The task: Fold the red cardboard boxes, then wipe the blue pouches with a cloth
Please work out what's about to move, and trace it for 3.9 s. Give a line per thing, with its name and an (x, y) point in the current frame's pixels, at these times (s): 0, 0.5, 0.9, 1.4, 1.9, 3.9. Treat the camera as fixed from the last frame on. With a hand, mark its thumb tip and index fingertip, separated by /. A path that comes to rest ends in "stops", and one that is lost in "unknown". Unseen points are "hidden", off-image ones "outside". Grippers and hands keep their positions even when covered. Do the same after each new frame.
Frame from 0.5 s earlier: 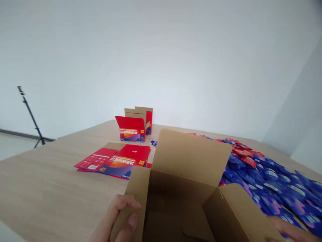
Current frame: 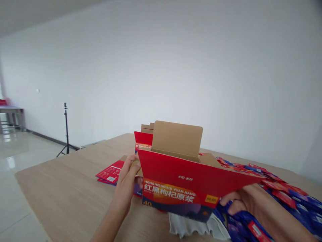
open red cardboard box: (179, 185) (154, 167) (153, 160) (148, 149) (144, 153) (147, 144)
left hand: (141, 163)/(141, 160) (133, 151)/(132, 149) (130, 152)/(126, 147) (129, 166)/(128, 168) (129, 169)/(129, 172) (111, 176)/(104, 177)

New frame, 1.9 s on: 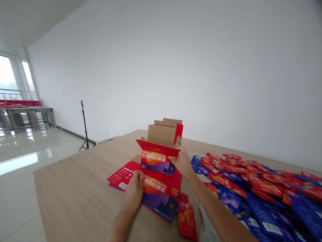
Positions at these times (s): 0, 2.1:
open red cardboard box: (159, 153) (162, 143)
left hand: (143, 175)/(143, 178) (124, 180)/(116, 179)
right hand: (171, 155)/(170, 151) (172, 191)/(173, 198)

